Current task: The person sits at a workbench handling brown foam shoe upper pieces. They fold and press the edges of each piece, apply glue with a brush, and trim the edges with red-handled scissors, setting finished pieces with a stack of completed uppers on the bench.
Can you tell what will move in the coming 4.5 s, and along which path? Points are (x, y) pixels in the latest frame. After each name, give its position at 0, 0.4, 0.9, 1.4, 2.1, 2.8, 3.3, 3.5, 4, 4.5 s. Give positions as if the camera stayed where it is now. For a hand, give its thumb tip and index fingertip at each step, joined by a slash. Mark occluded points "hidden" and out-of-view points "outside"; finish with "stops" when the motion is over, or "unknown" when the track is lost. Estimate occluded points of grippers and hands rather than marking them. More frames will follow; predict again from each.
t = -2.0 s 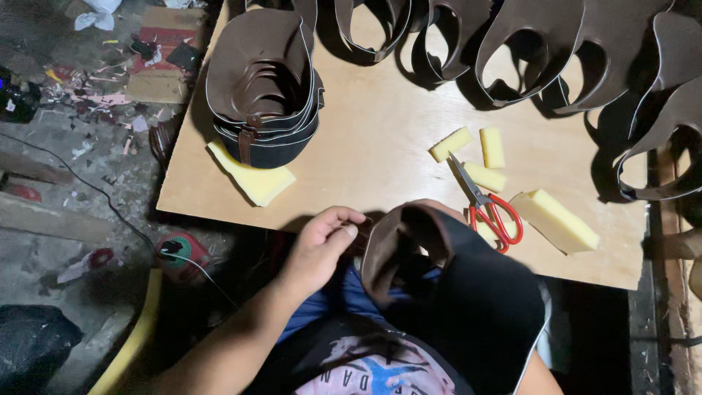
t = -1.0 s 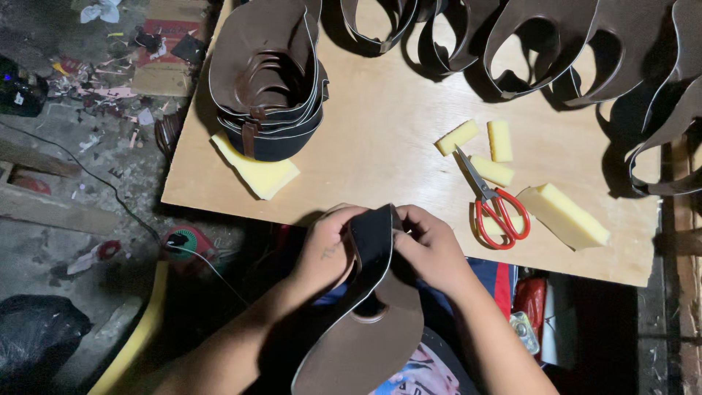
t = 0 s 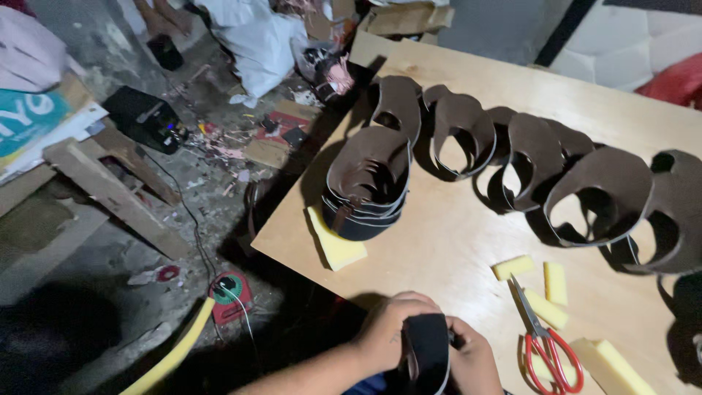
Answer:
brown and black shoe upper: (426, 353) (434, 327) (434, 326) (445, 302) (403, 339) (450, 273) (499, 312) (523, 300) (498, 309) (504, 306)
left hand: (430, 338)/(440, 318) (442, 336)/(439, 320) (447, 340)/(446, 322) (442, 312)/(444, 291) (425, 290)/(429, 268) (433, 294)/(444, 276) (459, 280)/(460, 260) (455, 284)/(462, 248) (456, 282)/(454, 275) (437, 312)/(443, 299)
right hand: (434, 335)/(434, 324) (430, 301)/(431, 295) (431, 293)/(433, 285) (427, 280)/(433, 270) (445, 314)/(456, 300) (474, 298)/(474, 311) (474, 294)/(478, 296) (493, 302)/(512, 290) (483, 284)/(489, 280) (468, 285)/(467, 284)

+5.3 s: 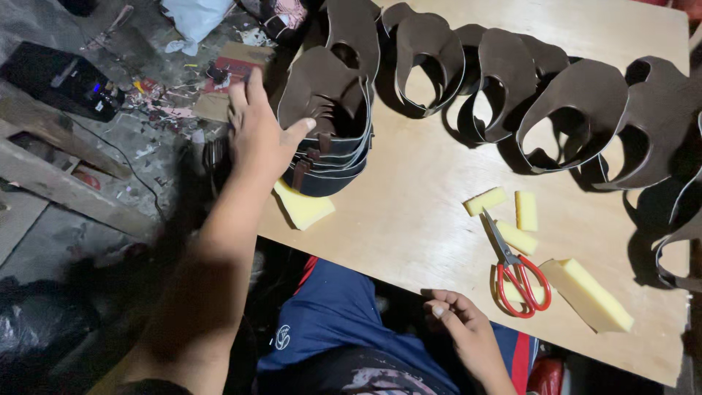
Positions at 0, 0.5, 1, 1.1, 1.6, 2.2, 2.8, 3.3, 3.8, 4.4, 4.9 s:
brown and black shoe upper: hidden outside outside outside outside outside outside (444, 253) (434, 289) (418, 257) (447, 295)
left hand: (310, 123)/(267, 77) (349, 182)/(350, 159) (394, 202)/(384, 204) (393, 204)/(382, 207) (372, 229)/(365, 227) (375, 231)/(366, 229) (378, 223)/(371, 222) (406, 233)/(416, 228) (398, 263)/(413, 252) (356, 241)/(377, 236) (411, 272)/(411, 262)
right hand: (439, 307)/(433, 297) (459, 302)/(455, 293) (612, 161)/(610, 160) (634, 125)/(644, 122) outside outside outside (514, 296)/(499, 282) (483, 323)/(465, 293) (469, 292)/(494, 275) (505, 276)/(475, 271)

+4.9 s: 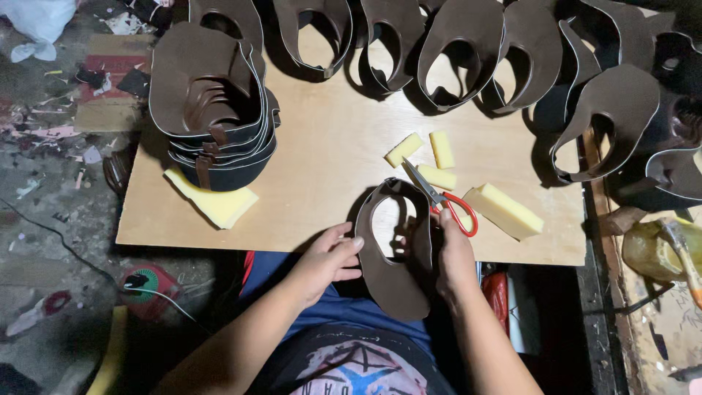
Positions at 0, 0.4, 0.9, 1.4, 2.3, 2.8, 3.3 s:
brown and black shoe upper: (395, 250) (388, 262) (313, 164) (392, 194) (352, 117) (379, 139) (370, 137)
red-handled scissors: (439, 199) (439, 199) (439, 199) (447, 222) (389, 276) (383, 273) (382, 273)
left hand: (357, 240)/(357, 229) (351, 214)/(344, 183) (354, 227)/(352, 206) (330, 224)/(339, 197) (318, 193)/(325, 174) (327, 201)/(329, 169) (323, 204)/(328, 174)
right hand: (443, 217)/(417, 220) (417, 258)/(413, 240) (421, 243)/(423, 217) (442, 225)/(457, 210) (406, 301)/(374, 289) (386, 289)/(375, 288) (382, 290)/(377, 288)

